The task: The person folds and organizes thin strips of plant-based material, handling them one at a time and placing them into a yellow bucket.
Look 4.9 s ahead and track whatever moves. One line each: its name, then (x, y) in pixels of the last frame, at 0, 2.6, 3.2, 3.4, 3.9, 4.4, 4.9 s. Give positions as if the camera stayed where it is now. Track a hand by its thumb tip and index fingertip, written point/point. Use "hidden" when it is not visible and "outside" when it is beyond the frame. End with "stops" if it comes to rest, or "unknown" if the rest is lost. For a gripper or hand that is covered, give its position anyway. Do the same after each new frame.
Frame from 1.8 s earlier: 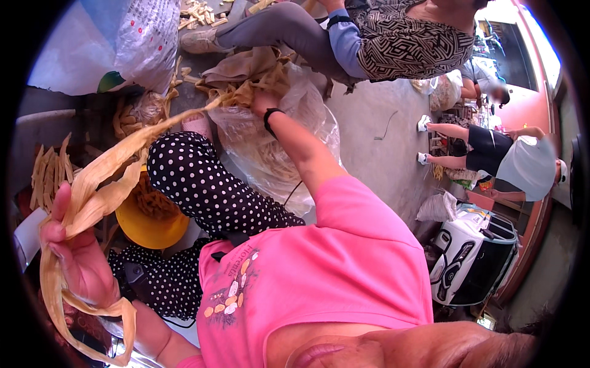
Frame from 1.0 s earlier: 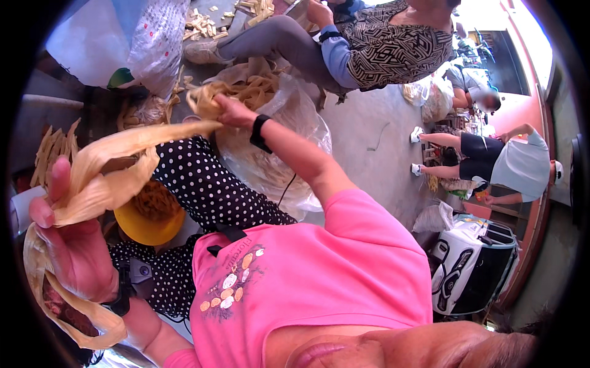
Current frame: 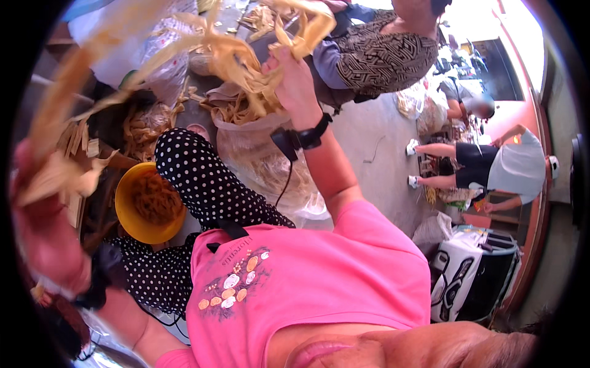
bunch of long tan strips: (138, 74) (96, 236) (84, 179) (134, 159) (135, 280) (140, 234) (139, 212)
right hand: (281, 40)/(271, 43) (226, 145)/(205, 123) (216, 67)/(212, 59) (227, 62)/(212, 49) (108, 256)/(103, 261) (189, 197)/(172, 185) (292, 234)/(287, 232)

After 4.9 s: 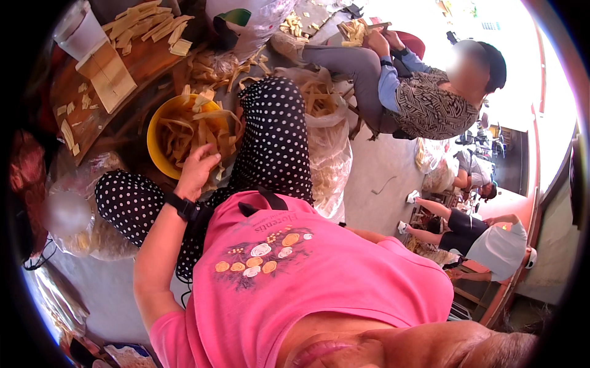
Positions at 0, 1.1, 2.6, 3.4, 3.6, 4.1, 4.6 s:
bunch of long tan strips: (198, 133) (187, 156) (189, 133) (202, 145) stops
single thin tan strip: hidden hidden (220, 110) (174, 154) (170, 162) (147, 162) (178, 158)
left hand: (216, 155)/(212, 146) (163, 278)/(172, 256) (224, 149)/(221, 143) (122, 178)/(127, 139) (172, 177)/(182, 158) (154, 184)/(161, 155) (194, 177)/(195, 158)
right hand: (303, 226)/(298, 223) (276, 186)/(277, 190) (215, 80)/(205, 85) (191, 151)/(190, 147) (184, 171)/(183, 158) (180, 144)/(190, 170) (178, 132)/(184, 160)

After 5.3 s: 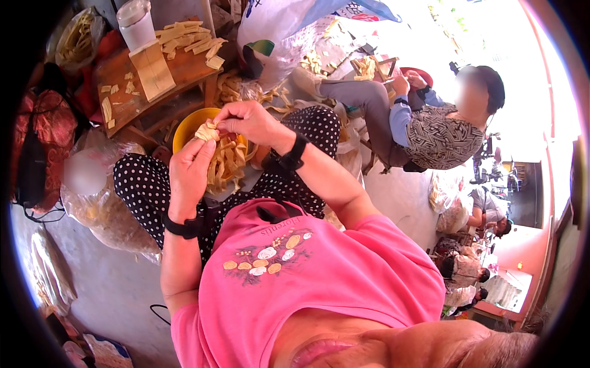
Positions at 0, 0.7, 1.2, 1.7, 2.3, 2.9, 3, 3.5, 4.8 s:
single thin tan strip: (207, 132) (208, 126) (195, 118) (189, 107) (180, 105) (173, 104) (161, 86) (155, 65) (183, 103)
left hand: (211, 144)/(217, 142) (211, 138)/(211, 130) (181, 122)/(178, 116) (184, 114)/(185, 104) (178, 111)/(178, 106) (160, 111)/(162, 106) (148, 95)/(151, 90) (141, 73)/(143, 72) (177, 108)/(182, 102)
right hand: (220, 125)/(218, 125) (212, 122)/(209, 112) (206, 102)/(201, 110) (194, 111)/(197, 102) (190, 103)/(193, 105) (184, 98)/(186, 100) (174, 83)/(176, 84) (168, 57)/(168, 59) (186, 93)/(187, 95)

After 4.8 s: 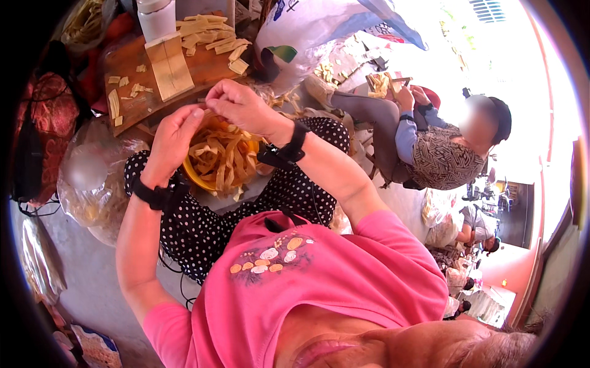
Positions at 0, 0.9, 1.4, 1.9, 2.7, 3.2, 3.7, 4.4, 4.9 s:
single thin tan strip: (206, 109) (219, 125) (223, 127) (224, 126) (220, 122) (213, 112) (208, 108) (174, 62) (195, 64)
left hand: (199, 115)/(203, 108) (213, 134)/(228, 125) (228, 143)/(235, 132) (220, 132)/(221, 120) (198, 131)/(192, 125) (212, 120)/(216, 103) (203, 113)/(203, 106) (159, 69)/(159, 67) (152, 81)/(162, 82)
right hand: (211, 101)/(210, 101) (238, 128)/(239, 143) (231, 120)/(224, 127) (243, 122)/(235, 124) (241, 116)/(238, 116) (226, 115)/(228, 106) (219, 104)/(220, 104) (191, 56)/(189, 57) (208, 61)/(206, 65)

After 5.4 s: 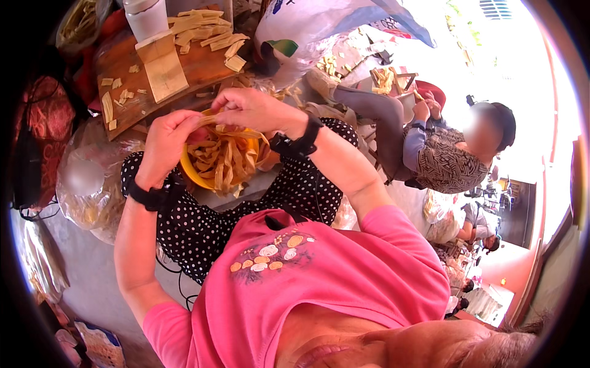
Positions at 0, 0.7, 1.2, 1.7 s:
single thin tan strip: (208, 118) (214, 134) (225, 133) (210, 121)
left hand: (196, 118)/(204, 121) (208, 140)/(223, 136) (223, 146)/(232, 133) (202, 130)/(209, 117)
right hand: (220, 119)/(221, 118) (228, 125)/(228, 135) (221, 129)/(227, 152) (226, 115)/(218, 115)

